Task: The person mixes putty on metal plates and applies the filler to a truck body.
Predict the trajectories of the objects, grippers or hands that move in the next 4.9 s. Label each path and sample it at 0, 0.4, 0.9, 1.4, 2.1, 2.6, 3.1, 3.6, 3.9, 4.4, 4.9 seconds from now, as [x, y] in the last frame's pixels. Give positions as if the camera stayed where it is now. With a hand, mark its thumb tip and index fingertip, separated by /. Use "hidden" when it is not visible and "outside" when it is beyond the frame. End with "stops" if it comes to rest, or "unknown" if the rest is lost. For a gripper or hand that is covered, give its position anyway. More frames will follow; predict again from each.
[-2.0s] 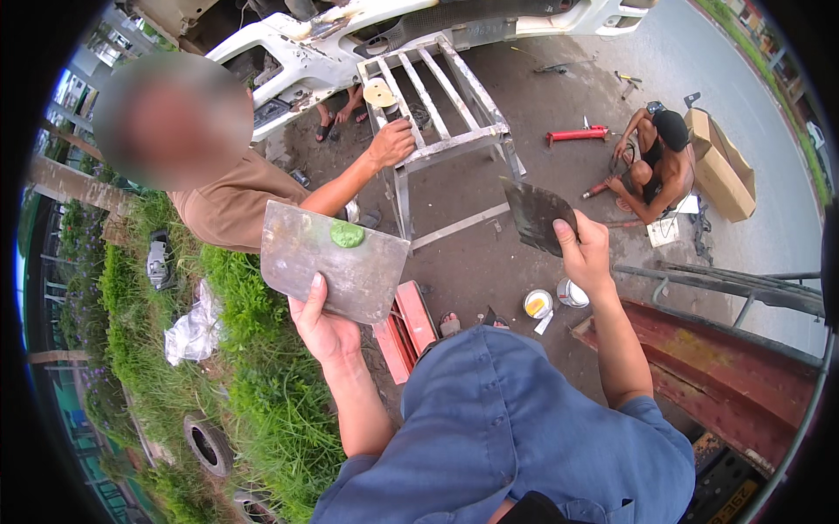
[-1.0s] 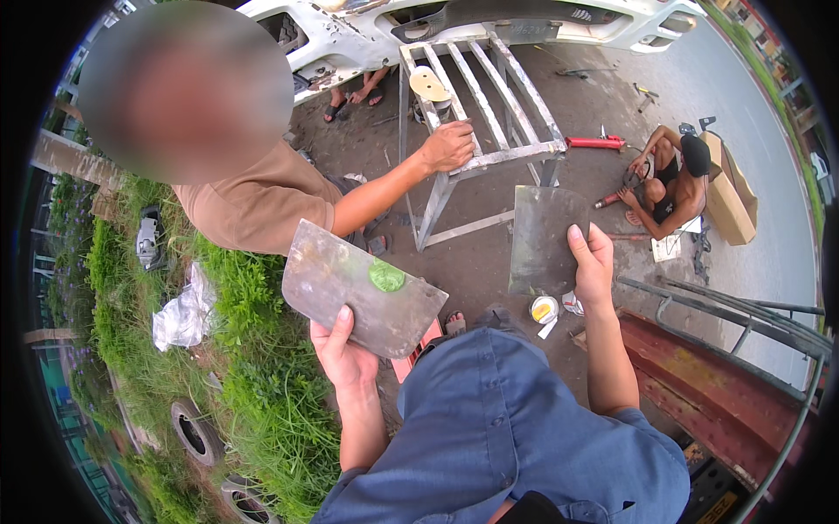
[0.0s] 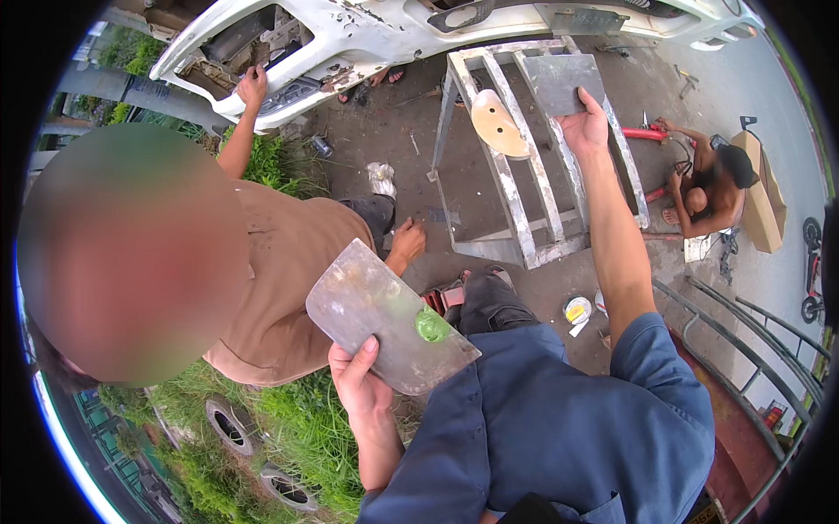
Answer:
large metal putty mixing plate: [388, 320] [362, 268] [340, 171] [317, 20] outside outside outside outside outside outside outside
dark metal putty spreader: [565, 84] [565, 101] [558, 111] [564, 132] outside outside hidden hidden hidden hidden hidden
slatted metal step stool: [540, 155] [541, 150] [536, 149] [548, 156] outside stops
left hand: [370, 339]/[361, 317] [343, 292]/[336, 271] [319, 187]/[315, 170] [295, 28]/[295, 26] outside outside unknown
right hand: [581, 90]/[570, 79] [582, 99]/[571, 90] [576, 107]/[570, 99] [576, 125]/[569, 120] outside unknown

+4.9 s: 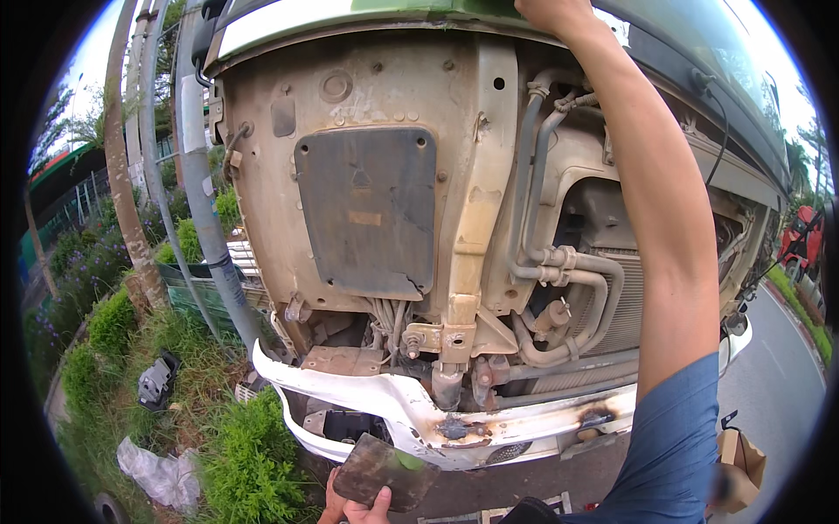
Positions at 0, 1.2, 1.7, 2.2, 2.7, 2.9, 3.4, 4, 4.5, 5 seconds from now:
large metal putty mixing plate: [385, 474] [399, 462] [393, 468] [393, 465] [397, 460] [371, 434] [392, 402] [356, 415] [420, 434] [400, 395]
dark metal putty spreader: hidden [498, 24] outside outside [507, 47] [523, 111] [444, 376] [499, 384] [464, 391] [538, 139]
left hand: [390, 491]/[380, 478] [400, 480]/[394, 470] [393, 487]/[386, 474] [393, 485]/[386, 471] [392, 474]/[385, 459] [370, 451]/[356, 427] [376, 415]/[362, 391] [375, 443]/[362, 428] [417, 445]/[411, 431] [395, 435]/[389, 416]
right hand: outside [517, 36]/[500, 19] [558, 8]/outside outside [535, 62]/[513, 40] [540, 138]/[528, 107] [467, 397]/[439, 373] [507, 388]/[493, 378] [482, 387]/[458, 380] [535, 163]/[528, 125]

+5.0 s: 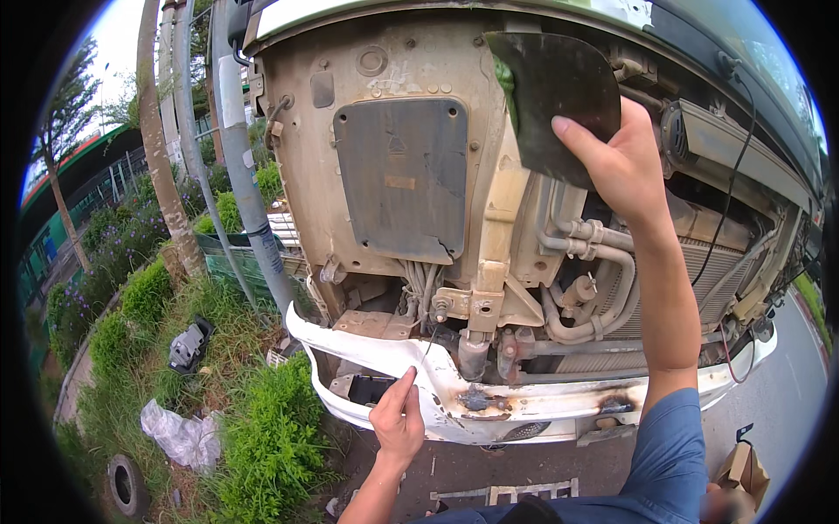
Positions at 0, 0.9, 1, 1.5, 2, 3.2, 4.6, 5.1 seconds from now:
large metal putty mixing plate: [425, 354] [399, 398] [404, 397] [409, 398] [404, 398] [398, 399] [392, 409] [395, 411]
dark metal putty spreader: [556, 105] [482, 31] [475, 25] [445, 4] hidden hidden [399, 19] hidden
left hand: [415, 393]/[412, 372] [402, 417]/[398, 408] [405, 416]/[401, 407] [410, 417]/[406, 407] [405, 419]/[402, 409] [399, 420]/[394, 408] [393, 431]/[388, 418] [396, 432]/[393, 422]
right hand: [553, 127]/[546, 93] outside outside [481, 11]/[464, 3] outside outside [441, 19]/[428, 15] outside

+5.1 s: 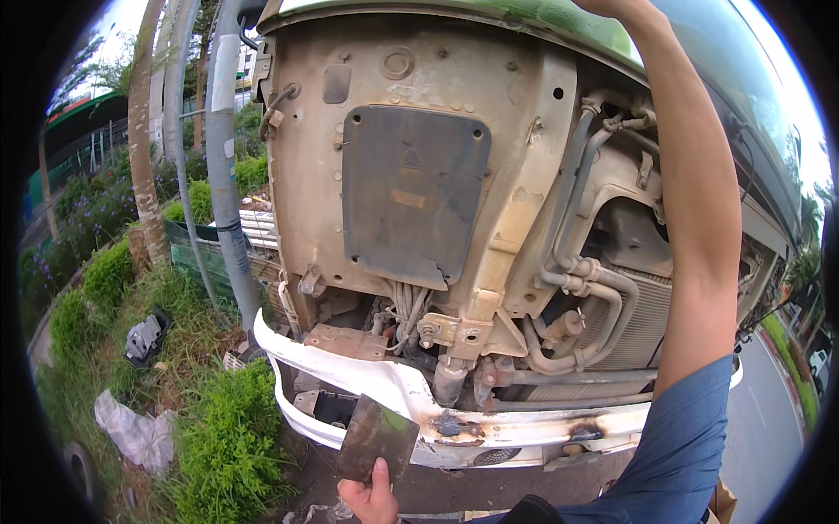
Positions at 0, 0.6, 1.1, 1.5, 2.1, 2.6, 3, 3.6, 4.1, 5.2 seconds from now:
dark metal putty spreader: hidden hidden hidden outside outside outside outside outside outside [500, 34]
right hand: outside outside outside [517, 12]/outside [516, 18]/outside [526, 8]/outside [526, 8]/outside [525, 8]/[518, 1] [531, 9]/[523, 1] [516, 52]/[499, 23]

